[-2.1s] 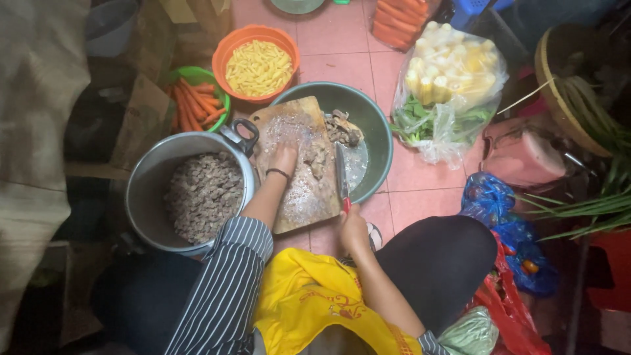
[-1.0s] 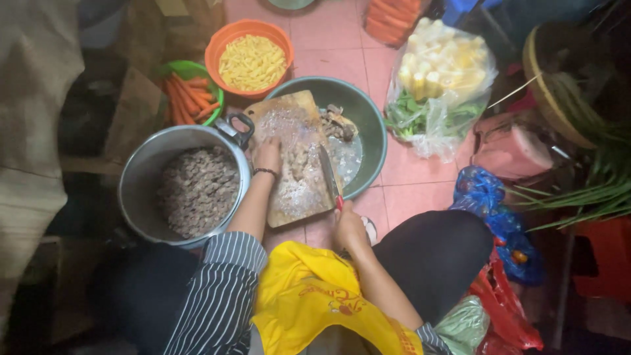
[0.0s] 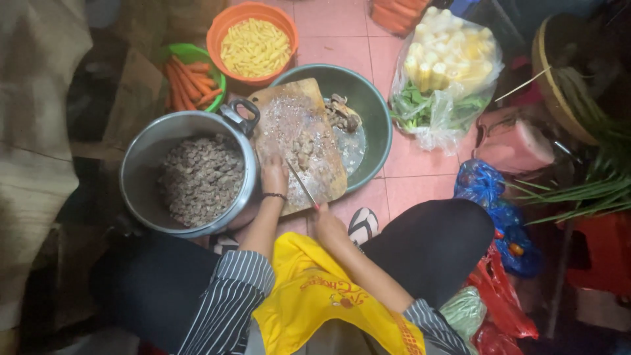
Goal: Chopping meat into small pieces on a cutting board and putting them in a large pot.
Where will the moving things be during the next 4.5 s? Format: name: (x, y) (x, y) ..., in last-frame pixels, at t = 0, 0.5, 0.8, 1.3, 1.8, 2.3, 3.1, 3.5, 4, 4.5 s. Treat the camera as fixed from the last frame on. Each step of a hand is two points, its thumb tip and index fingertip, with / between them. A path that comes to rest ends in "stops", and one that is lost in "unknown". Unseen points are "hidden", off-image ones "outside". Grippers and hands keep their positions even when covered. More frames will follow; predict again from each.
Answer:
red-handled knife: (305, 189) (325, 173) (327, 170) (327, 172) (310, 179) (304, 170) (311, 183) (299, 180) (297, 173) (313, 175)
small portion of meat: (287, 166) (287, 158) (210, 144) hidden hidden hidden hidden hidden hidden hidden
handful of meat pieces: (304, 148) (304, 148) (304, 148) (302, 145) (295, 151) (292, 152) (286, 161) (282, 165) (279, 158) (283, 164)
left hand: (283, 167)/(282, 162) (287, 165)/(291, 160) (234, 147)/(229, 138) (298, 146)/(301, 144) (290, 159)/(290, 150) (289, 158)/(288, 149) (288, 166)/(284, 153) (287, 170)/(279, 159) (284, 166)/(278, 156) (283, 165)/(288, 157)
right hand: (318, 218)/(321, 207) (334, 203)/(340, 202) (335, 201)/(342, 200) (333, 201)/(340, 201) (327, 206)/(329, 203) (315, 186)/(318, 184) (323, 207)/(328, 203) (314, 211)/(319, 205) (309, 196)/(313, 195) (326, 201)/(330, 200)

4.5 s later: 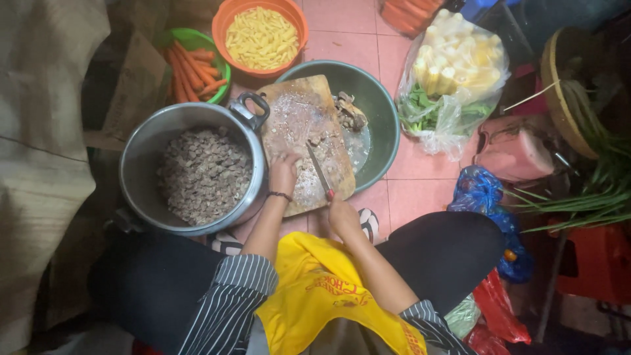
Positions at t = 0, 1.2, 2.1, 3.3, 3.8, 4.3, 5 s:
red-handled knife: (321, 176) (325, 180) (304, 167) (308, 179) (313, 191) (310, 185) (316, 193)
handful of meat pieces: (298, 164) (300, 174) (317, 161) stops
left hand: (292, 164)/(298, 155) (301, 177)/(302, 165) (298, 170)/(298, 166) (292, 169)/(294, 163) (297, 168)/(296, 166) stops
right hand: (333, 202)/(337, 201) (333, 208)/(339, 206) (316, 193)/(322, 192) (319, 207)/(324, 200) (326, 222)/(334, 215) (321, 206)/(324, 209) (331, 218)/(335, 214)

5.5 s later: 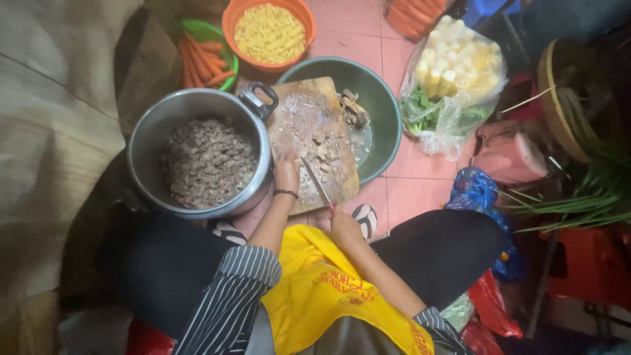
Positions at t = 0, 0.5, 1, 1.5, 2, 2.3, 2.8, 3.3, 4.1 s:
red-handled knife: (318, 185) (309, 175) (345, 166) (349, 165) (346, 169) (336, 177) (331, 168) (326, 173) (317, 179)
handful of meat pieces: (323, 153) (323, 153) (328, 153) (329, 150) (237, 146) hidden hidden hidden hidden
left hand: (296, 163)/(297, 158) (294, 160)/(297, 159) (327, 168)/(310, 149) (306, 151)/(307, 146) (256, 131)/(249, 126) (310, 146)/(309, 138) (255, 138)/(254, 132) (298, 161)/(298, 155) (293, 159)/(291, 156)
right hand: (325, 216)/(335, 208) (314, 209)/(324, 199) (347, 197)/(354, 195) (353, 194)/(360, 192) (351, 195)/(358, 193) (347, 201)/(354, 197) (342, 199)/(349, 195) (340, 204)/(342, 202) (319, 220)/(332, 206)

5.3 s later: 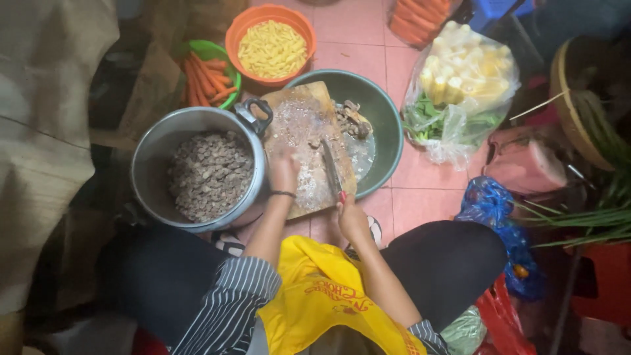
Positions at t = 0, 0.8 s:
left hand: (291, 161)/(293, 152) (311, 164)/(305, 157)

